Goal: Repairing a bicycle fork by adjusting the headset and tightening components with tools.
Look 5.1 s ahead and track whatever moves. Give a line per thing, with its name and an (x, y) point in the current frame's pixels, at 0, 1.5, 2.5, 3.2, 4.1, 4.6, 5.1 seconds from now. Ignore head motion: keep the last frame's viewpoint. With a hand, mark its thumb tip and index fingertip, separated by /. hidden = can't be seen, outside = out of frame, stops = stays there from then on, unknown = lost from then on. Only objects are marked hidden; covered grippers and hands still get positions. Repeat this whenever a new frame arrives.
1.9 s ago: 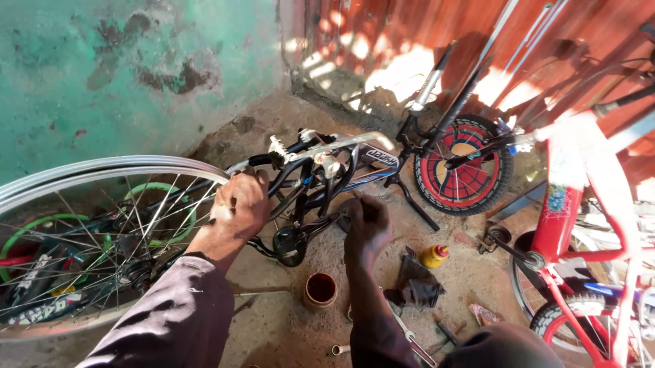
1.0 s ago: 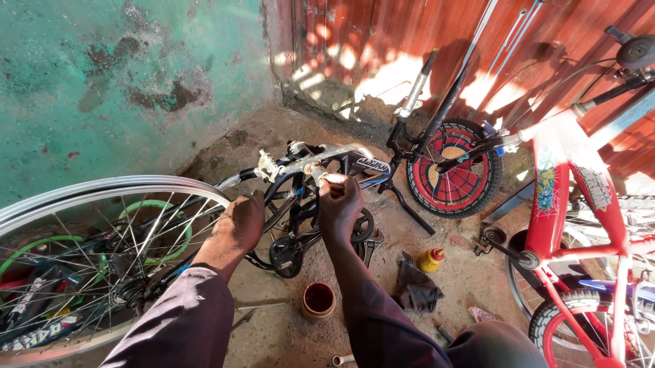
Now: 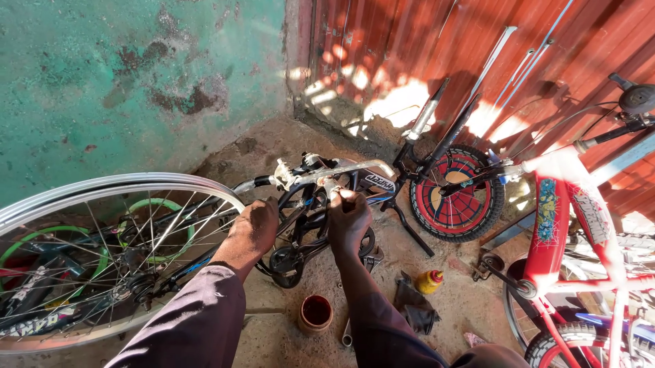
dark cloth rag: (413, 305) (413, 305) (413, 303) (375, 307) (372, 293) stops
left hand: (268, 220)/(268, 213) (277, 212)/(275, 213) (324, 294)/(315, 289) (299, 283)/(289, 291) (280, 268)/(272, 274) (301, 264)/(298, 259) (292, 241)/(289, 241)
right hand: (339, 201)/(344, 201) (332, 199)/(337, 202) (401, 319)/(418, 319) (389, 292)/(397, 295) (418, 233)/(415, 229) (424, 246)/(422, 238) (407, 267)/(404, 261)

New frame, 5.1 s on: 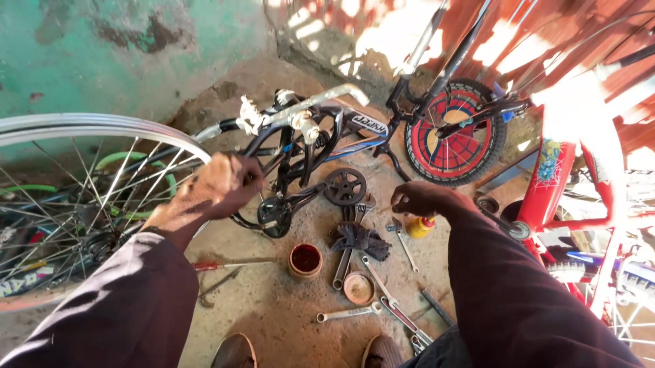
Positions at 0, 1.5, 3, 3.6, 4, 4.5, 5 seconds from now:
left hand: (263, 184)/(261, 185) (263, 239)/(248, 230) (261, 156)/(251, 153) (263, 165)/(249, 160) (262, 164)/(248, 156) (262, 164)/(247, 154) (264, 163)/(248, 151)
right hand: (394, 208)/(392, 203) (335, 225)/(336, 215) (317, 140)/(331, 141) (328, 137)/(316, 141) (326, 138)/(327, 146) (305, 136)/(317, 149) (314, 137)/(323, 141)

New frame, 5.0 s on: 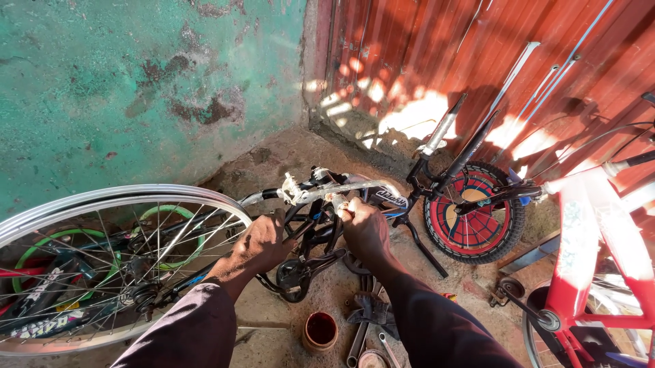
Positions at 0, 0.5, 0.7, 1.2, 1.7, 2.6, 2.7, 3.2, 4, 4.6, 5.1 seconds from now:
left hand: (294, 236)/(282, 224) (295, 237)/(282, 223) (295, 237)/(283, 222) (295, 237)/(283, 220) (297, 235)/(285, 216) (296, 235)/(284, 213) (295, 235)/(284, 213) (294, 235)/(284, 211) (296, 239)/(291, 214) (294, 236)/(280, 206) (293, 233)/(279, 206)
right hand: (341, 218)/(349, 221) (349, 204)/(341, 228) (349, 204)/(342, 223) (341, 213)/(348, 217) (354, 205)/(342, 220) (340, 213)/(342, 223) (340, 211)/(342, 221) (340, 215)/(344, 228) (350, 214)/(352, 202) (346, 207)/(347, 210) (357, 200)/(343, 212)

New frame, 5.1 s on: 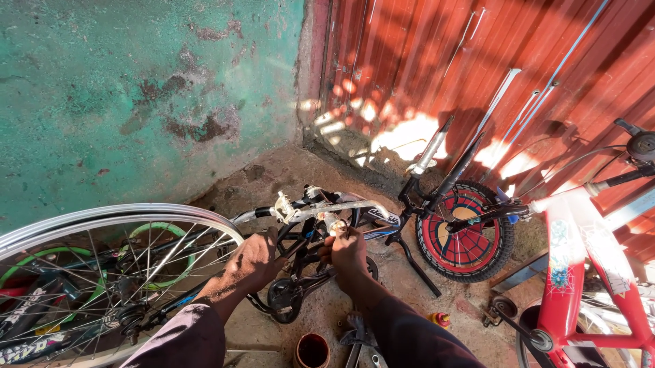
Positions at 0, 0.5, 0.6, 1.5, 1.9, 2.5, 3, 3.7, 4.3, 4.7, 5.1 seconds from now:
left hand: (284, 255)/(269, 227) (283, 252)/(269, 226) (283, 252)/(268, 226) (282, 248)/(267, 227) (283, 246)/(268, 226) (282, 244)/(268, 226) (281, 241)/(268, 226) (280, 239)/(267, 226) (278, 236)/(266, 226) stops
right hand: (346, 223)/(332, 235) (331, 233)/(331, 248) (333, 237)/(335, 246) (330, 235)/(336, 239) (344, 225)/(336, 236) (339, 232)/(340, 244) (337, 226)/(343, 230) (342, 239)/(349, 241) (333, 232)/(333, 240) (343, 225)/(335, 233) (333, 226)/(329, 236)

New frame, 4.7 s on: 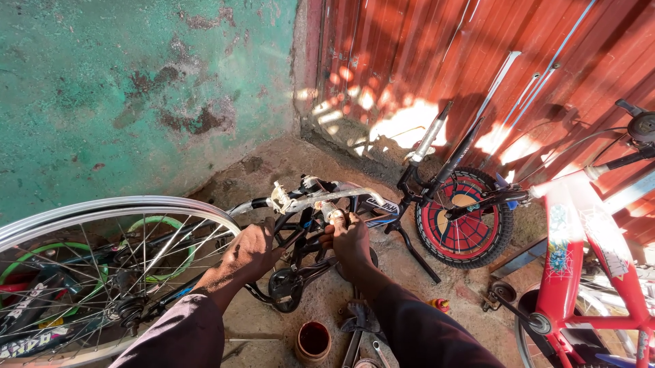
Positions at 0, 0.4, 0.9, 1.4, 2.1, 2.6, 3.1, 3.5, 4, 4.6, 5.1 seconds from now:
left hand: (274, 226)/(262, 218) (273, 224)/(263, 217) (272, 223)/(262, 217) (269, 221)/(261, 217) (268, 218)/(262, 217) (294, 240)/(279, 228) (325, 251)/(320, 246) (321, 252)/(316, 243) (306, 222)/(302, 219) (299, 256)/(295, 250) (300, 253)/(298, 246)
right hand: (340, 215)/(332, 223) (330, 215)/(326, 226) (338, 216)/(325, 231) (328, 219)/(335, 232) (326, 224)/(331, 235) (321, 223)/(331, 228) (329, 234)/(333, 238) (332, 226)/(333, 236) (333, 226)/(328, 231) (336, 214)/(324, 226) (335, 228)/(334, 241)

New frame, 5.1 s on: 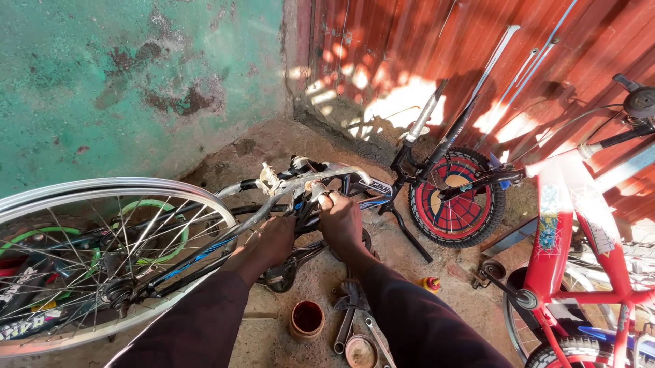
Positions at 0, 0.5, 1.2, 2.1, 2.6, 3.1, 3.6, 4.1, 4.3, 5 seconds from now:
right hand: (324, 207)/(324, 221) (324, 195)/(317, 208) (322, 208)/(328, 210) (323, 209)/(333, 206) (322, 204)/(331, 203) (322, 204)/(328, 202) (320, 198)/(324, 200) (331, 196)/(321, 212) (335, 196)/(321, 211) (322, 198)/(317, 213)

